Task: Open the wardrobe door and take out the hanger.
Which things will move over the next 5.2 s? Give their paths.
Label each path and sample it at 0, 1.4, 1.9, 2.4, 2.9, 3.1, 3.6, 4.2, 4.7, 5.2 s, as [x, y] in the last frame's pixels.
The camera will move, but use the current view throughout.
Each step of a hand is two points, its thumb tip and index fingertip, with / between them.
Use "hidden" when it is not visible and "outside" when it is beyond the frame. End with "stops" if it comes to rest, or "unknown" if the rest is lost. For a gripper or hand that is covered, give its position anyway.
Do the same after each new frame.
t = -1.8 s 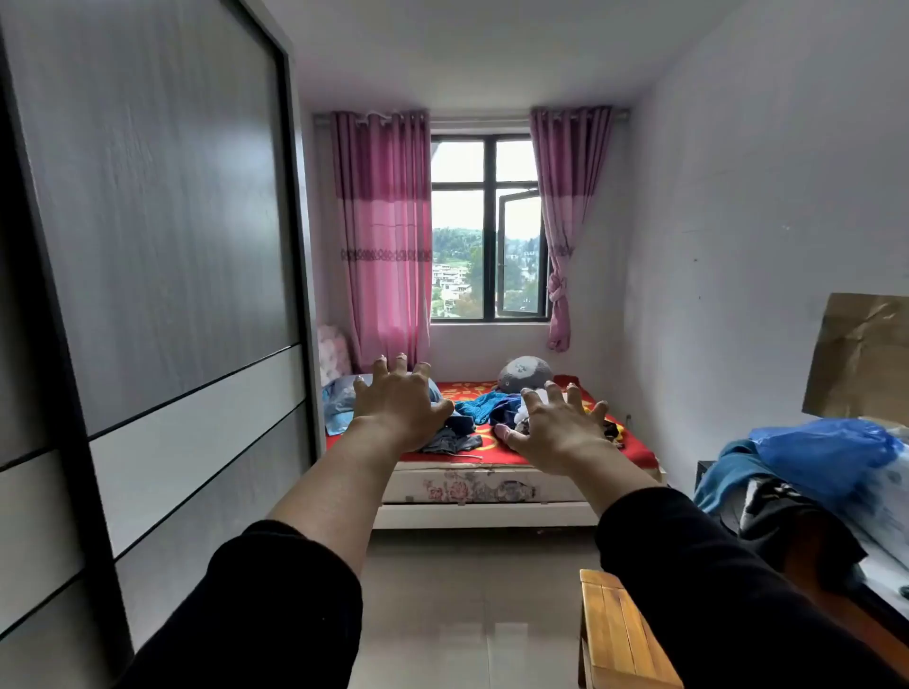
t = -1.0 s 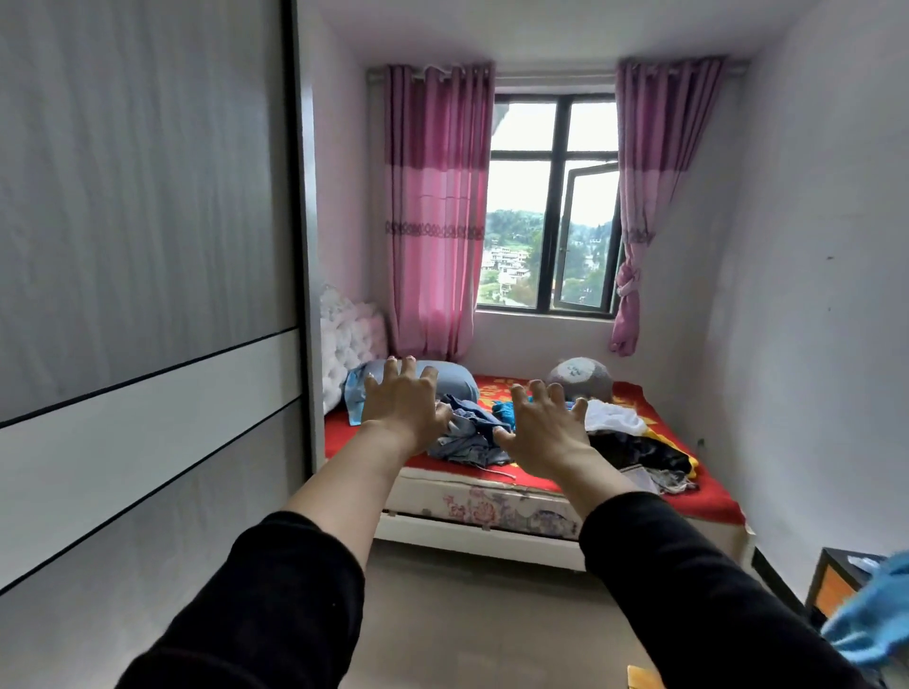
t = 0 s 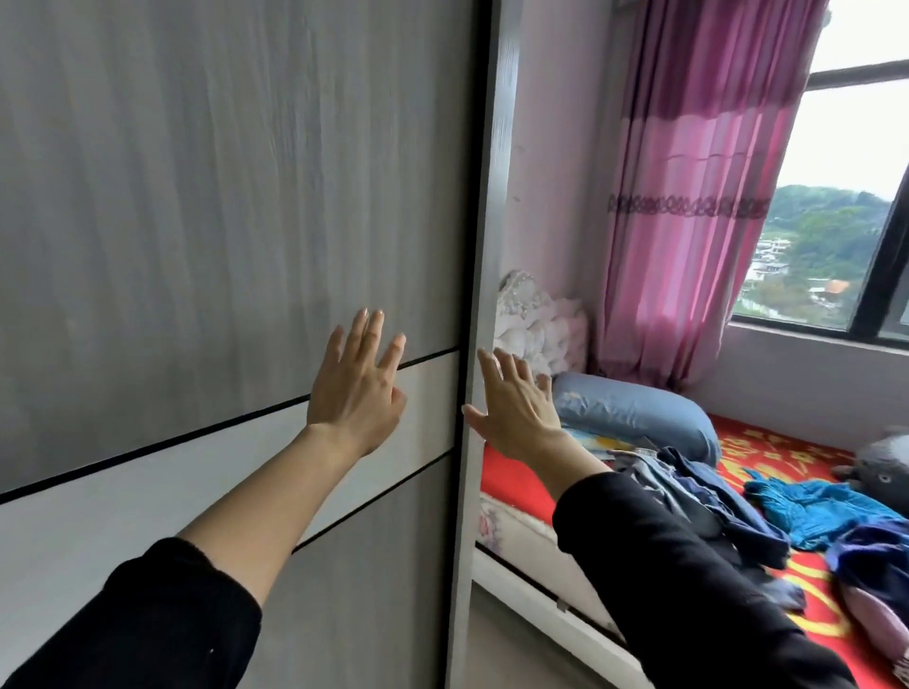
grey sliding wardrobe door: [241, 327] [250, 355] [48, 375] outside hidden hidden hidden hidden hidden hidden
left hand: [394, 374]/[398, 321] [311, 352]/[302, 298] [138, 398]/[121, 320] outside unknown
right hand: [463, 401]/[484, 341] [371, 373]/[360, 300] [256, 403]/[231, 324] outside outside outside unknown

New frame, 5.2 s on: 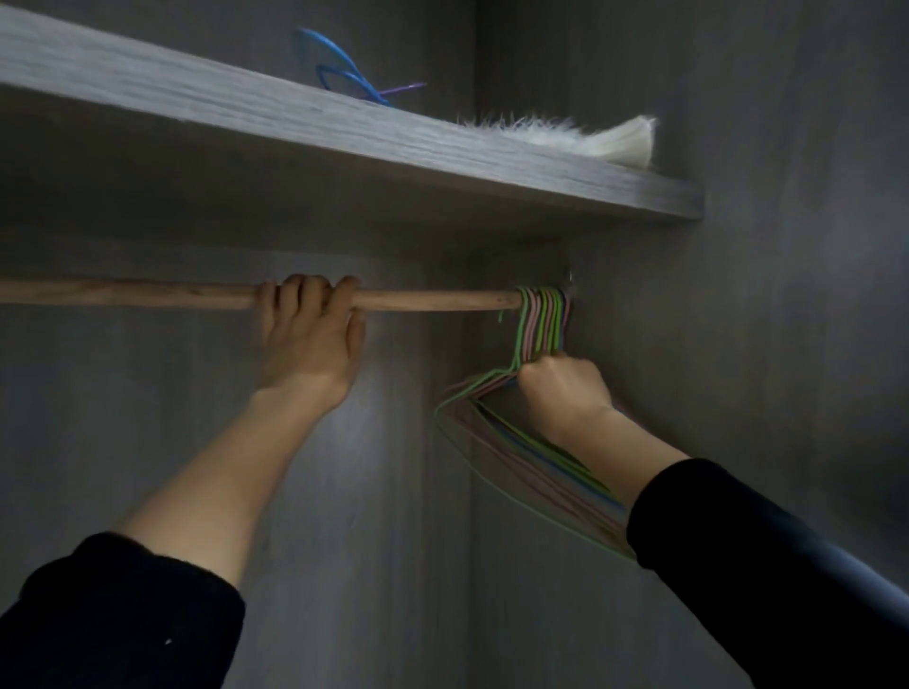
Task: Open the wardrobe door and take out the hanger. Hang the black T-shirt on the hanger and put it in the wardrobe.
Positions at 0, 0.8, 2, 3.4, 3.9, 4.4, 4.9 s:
green hanger: [511, 426] [508, 455] hidden hidden hidden hidden hidden
right hand: [538, 387]/[529, 384] [503, 388]/[499, 403] unknown

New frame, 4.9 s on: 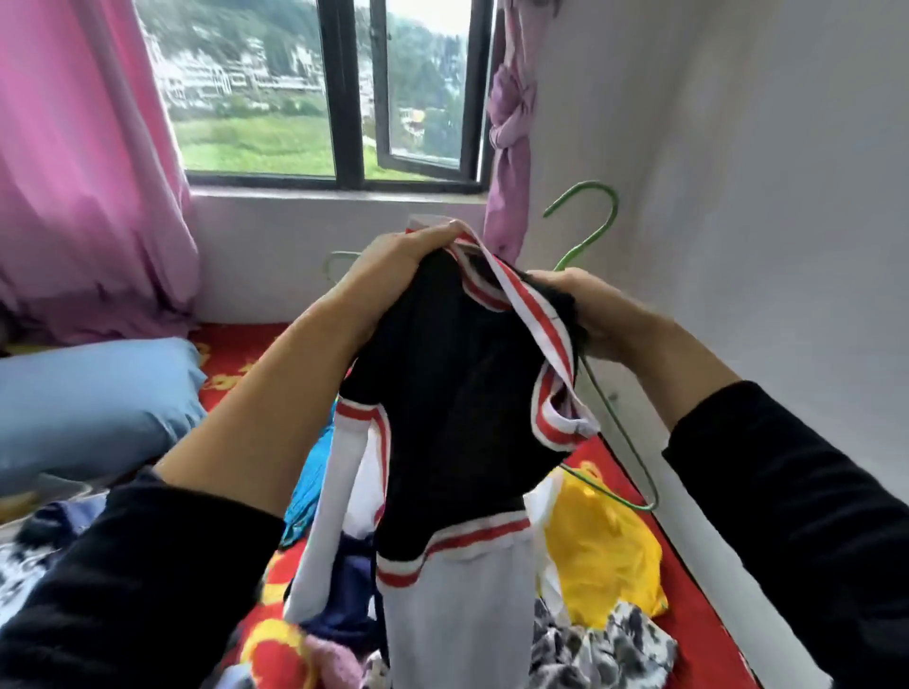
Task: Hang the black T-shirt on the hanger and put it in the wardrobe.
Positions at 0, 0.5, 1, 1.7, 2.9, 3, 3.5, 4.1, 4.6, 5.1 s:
green hanger: [568, 320] [501, 449] [496, 413] [523, 348] [448, 342] [431, 357] [452, 357] [271, 295] outside hidden
black number 23 T-shirt: [454, 426] [408, 491] [413, 504] [413, 531] [389, 524] [394, 525] [403, 504] [297, 562] outside hidden
left hand: [466, 224]/[471, 252] [456, 308]/[446, 329] [411, 359]/[404, 363] [443, 353]/[442, 367] [355, 331]/[364, 329] [333, 327]/[339, 321] [259, 339]/[262, 342] [131, 342]/[128, 371] unknown
right hand: [507, 283]/[500, 306] [428, 392]/[461, 401] [471, 403]/[490, 419] [568, 298]/[565, 327] [498, 352]/[508, 372] [488, 363]/[497, 386] [470, 335]/[492, 352] [265, 284]/[316, 302] outside unknown

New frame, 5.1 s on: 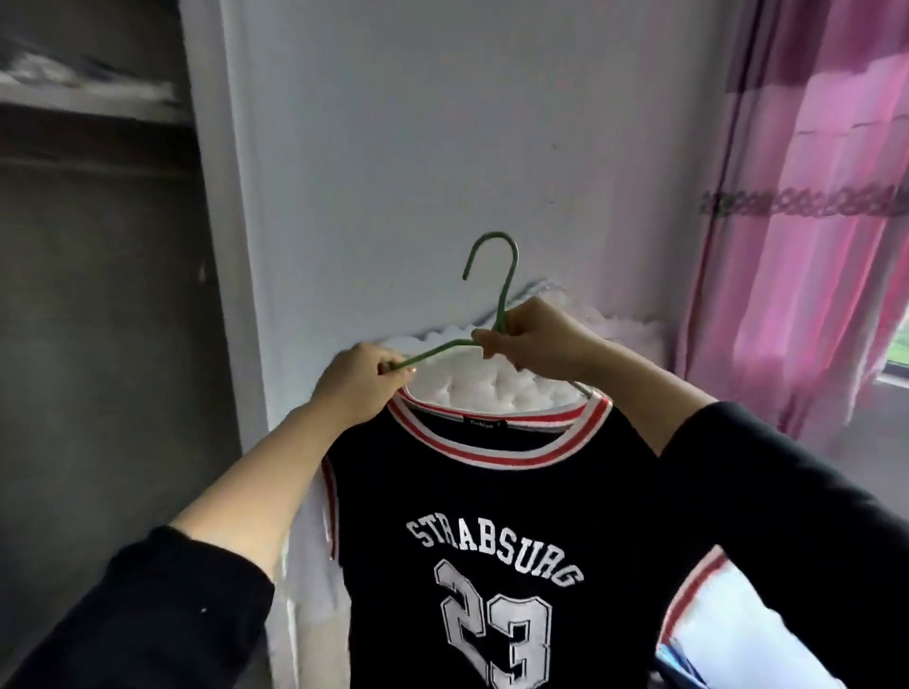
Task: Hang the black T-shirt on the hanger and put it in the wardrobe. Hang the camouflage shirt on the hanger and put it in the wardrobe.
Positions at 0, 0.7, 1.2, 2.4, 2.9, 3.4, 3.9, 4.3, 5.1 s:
green hanger: [490, 355] [82, 303] outside outside outside outside hidden hidden hidden
black number 23 T-shirt: [497, 568] [114, 432] [5, 343] outside outside outside outside hidden hidden
pink hanger: hidden hidden [238, 243] [238, 243] [238, 243] [238, 243] [227, 244] [219, 241] [183, 299]
left hand: [412, 368]/[412, 376] [1, 307]/[23, 300] outside outside outside [5, 160]/[14, 138] [101, 180]/[108, 171] [102, 174]/[108, 166] [125, 264]/[134, 240]
right hand: [472, 328]/[485, 355] [95, 293]/[108, 308] outside outside outside [56, 203]/[66, 193] [202, 219]/[207, 207] [190, 207]/[198, 209] [149, 269]/[141, 276]

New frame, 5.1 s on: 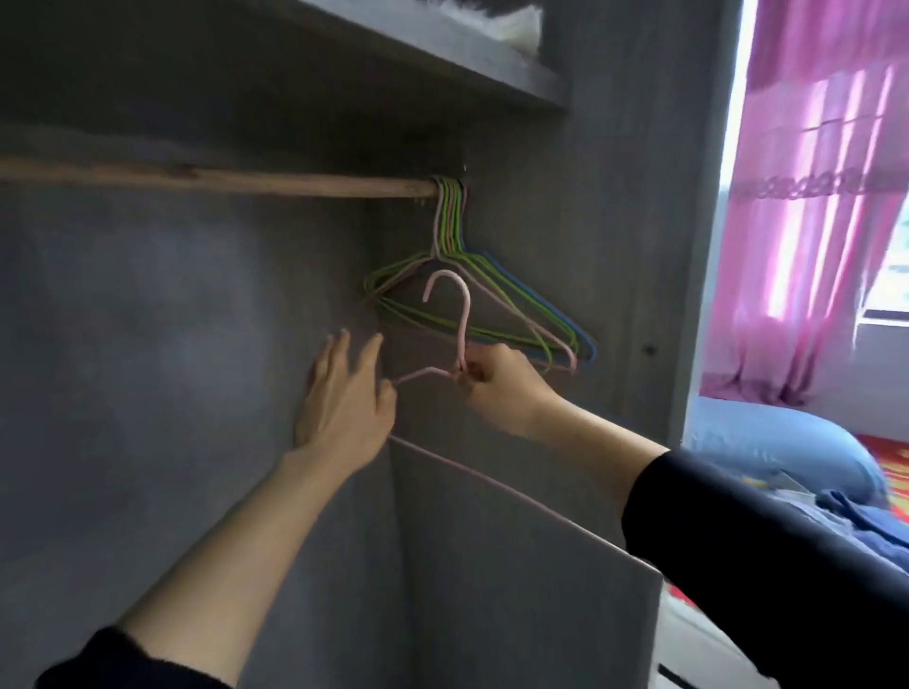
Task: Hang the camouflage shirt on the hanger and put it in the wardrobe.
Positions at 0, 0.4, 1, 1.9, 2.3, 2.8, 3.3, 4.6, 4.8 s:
pink hanger: [476, 412] [698, 584] outside outside outside outside outside outside outside
left hand: [382, 375]/[370, 324] [597, 491]/[588, 444] outside outside outside outside outside outside outside
right hand: [462, 373]/[465, 390] [694, 529]/[705, 561] outside outside outside outside outside outside outside

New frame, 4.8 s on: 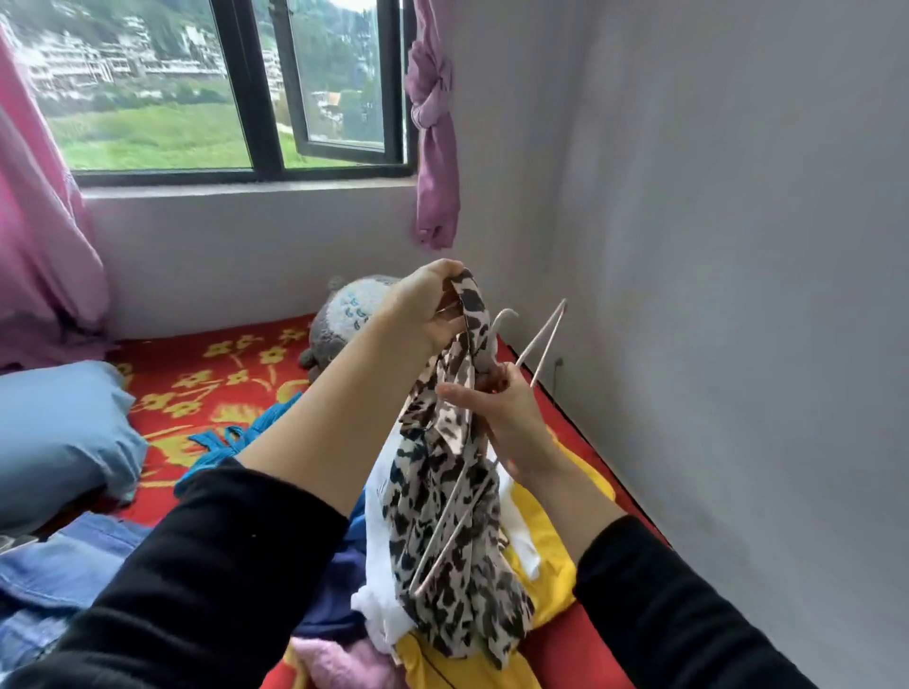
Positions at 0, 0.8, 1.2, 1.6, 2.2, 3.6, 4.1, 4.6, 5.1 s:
pink hanger: [494, 419] [552, 290] [614, 230] [548, 324] [468, 266] [447, 329] [399, 326] [285, 292] outside
camouflage shirt: [454, 490] [488, 443] [449, 356] [412, 438] [424, 443] [440, 456] [419, 460] [363, 461] outside
left hand: [465, 272]/[469, 279] [457, 383]/[437, 385] [331, 178]/[359, 189] [373, 258]/[383, 278] [378, 255]/[390, 280] [365, 295]/[369, 313] [314, 323]/[314, 326] [168, 304]/[178, 301] outside
right hand: [436, 390]/[466, 368] [518, 230]/[523, 240] [588, 154]/[596, 164] [526, 236]/[509, 233] [508, 269]/[517, 289] [434, 285]/[450, 310] [463, 304]/[470, 281] [440, 282]/[445, 286] [198, 444]/[213, 427]

